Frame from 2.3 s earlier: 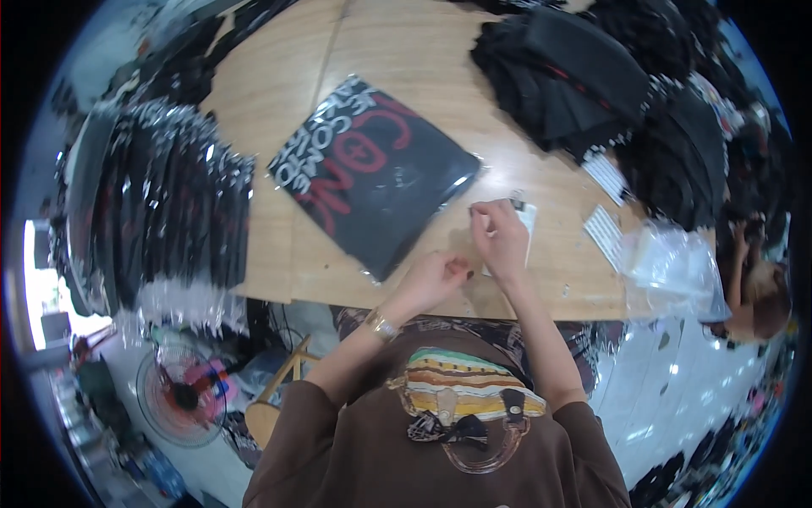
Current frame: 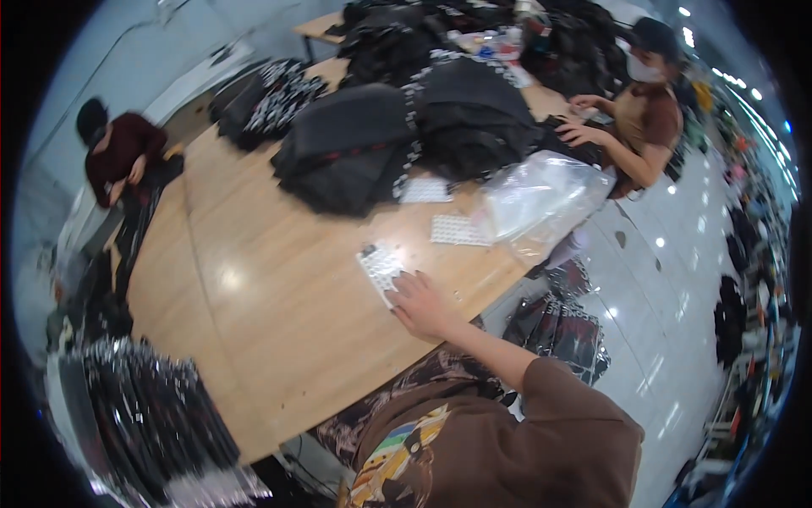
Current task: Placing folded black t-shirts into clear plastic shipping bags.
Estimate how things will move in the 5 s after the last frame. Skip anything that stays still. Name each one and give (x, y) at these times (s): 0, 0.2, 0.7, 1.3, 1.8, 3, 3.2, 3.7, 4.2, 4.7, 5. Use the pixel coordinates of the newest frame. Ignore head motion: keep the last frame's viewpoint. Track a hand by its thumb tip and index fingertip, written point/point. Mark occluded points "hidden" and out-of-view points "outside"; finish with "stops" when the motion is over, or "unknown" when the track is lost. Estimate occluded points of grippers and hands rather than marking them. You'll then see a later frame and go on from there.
white sticker sheet with binder clip: (383, 272) (385, 232) stops
folded black t-shirt: (349, 124) (349, 124) (349, 124) (349, 124) (342, 123) (342, 171) (311, 228) (275, 310) (270, 295) (273, 290) (273, 287)
right hand: (396, 310)/(391, 293) (400, 276)/(396, 259) (467, 263)/(468, 244) (447, 116)/(456, 98) (360, 150)/(356, 157) (382, 228)/(383, 226) (369, 254)/(370, 251) (346, 315)/(336, 297) (313, 293)/(305, 285) (306, 304)/(301, 287) (303, 302)/(297, 280)

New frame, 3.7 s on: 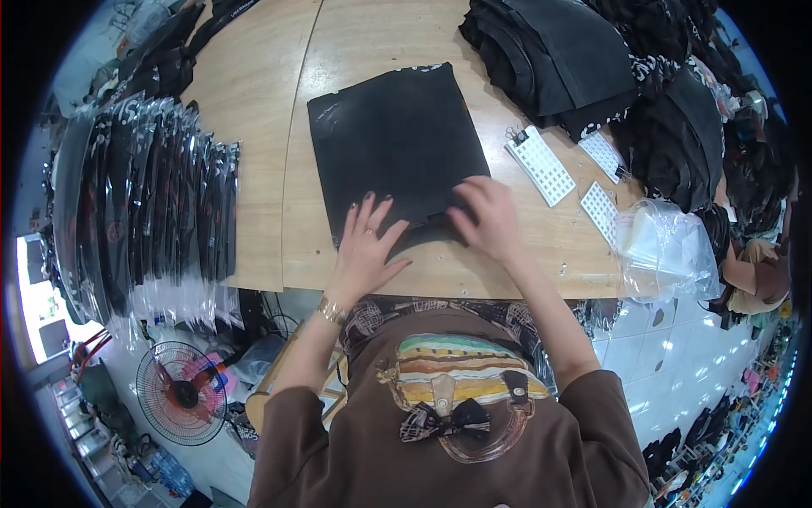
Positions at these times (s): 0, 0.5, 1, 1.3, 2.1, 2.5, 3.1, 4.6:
folded black t-shirt: (396, 152) (391, 130) (395, 126) (397, 122) (409, 153) (409, 161) (400, 175) (400, 175)
clear plastic bag: hidden hidden hidden hidden hidden hidden (654, 243) (388, 149)
left hand: (395, 242)/(391, 219) (386, 161)/(376, 154) (396, 158)/(380, 156) (401, 152)/(370, 147) (428, 200)/(429, 156) (418, 208)/(420, 168) (618, 250)/(627, 247) (303, 175)/(307, 183)
right hand: (462, 208)/(467, 184) (436, 157)/(430, 142) (420, 163)/(422, 141) (418, 158)/(421, 130) (460, 254)/(468, 216) (669, 304)/(676, 306) (578, 286)/(590, 281) (449, 230)/(446, 199)

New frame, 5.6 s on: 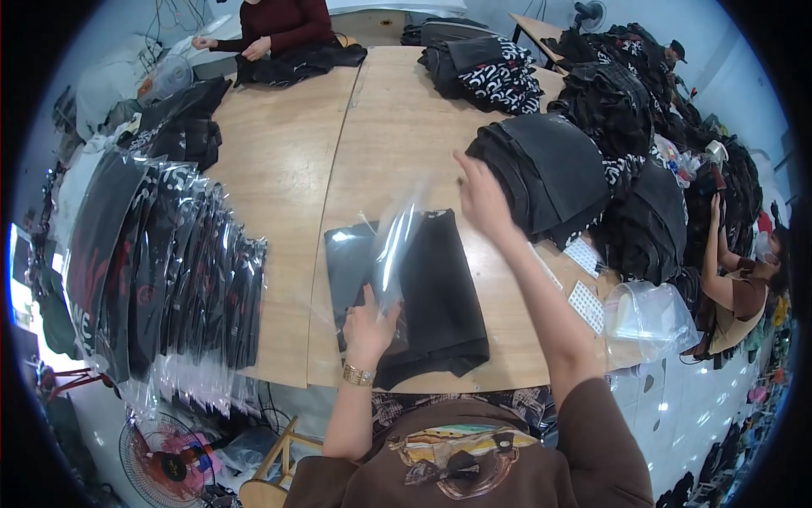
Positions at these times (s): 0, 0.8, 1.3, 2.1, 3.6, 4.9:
clear plastic bag: (374, 260) (350, 283) (360, 285) (362, 268) (403, 258) (384, 221)
left hand: (397, 305)/(364, 285) (383, 312)/(353, 276) (380, 303)/(346, 268) (375, 296)/(359, 272) (416, 307)/(405, 280) (386, 269)/(382, 255)
right hand: (463, 191)/(460, 160) (373, 322)/(373, 305) (374, 309)/(372, 301) (408, 241)/(402, 238) (471, 282)/(470, 288) (465, 267)/(479, 253)

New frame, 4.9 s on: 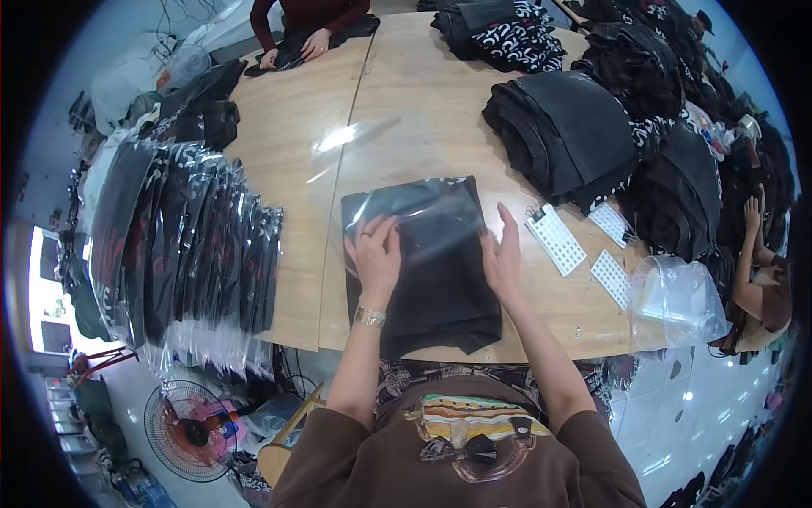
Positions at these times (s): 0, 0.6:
clear plastic bag: (393, 184) (381, 196)
left hand: (396, 233)/(393, 219) (387, 255)/(373, 236)
right hand: (477, 230)/(493, 215) (448, 215)/(459, 186)

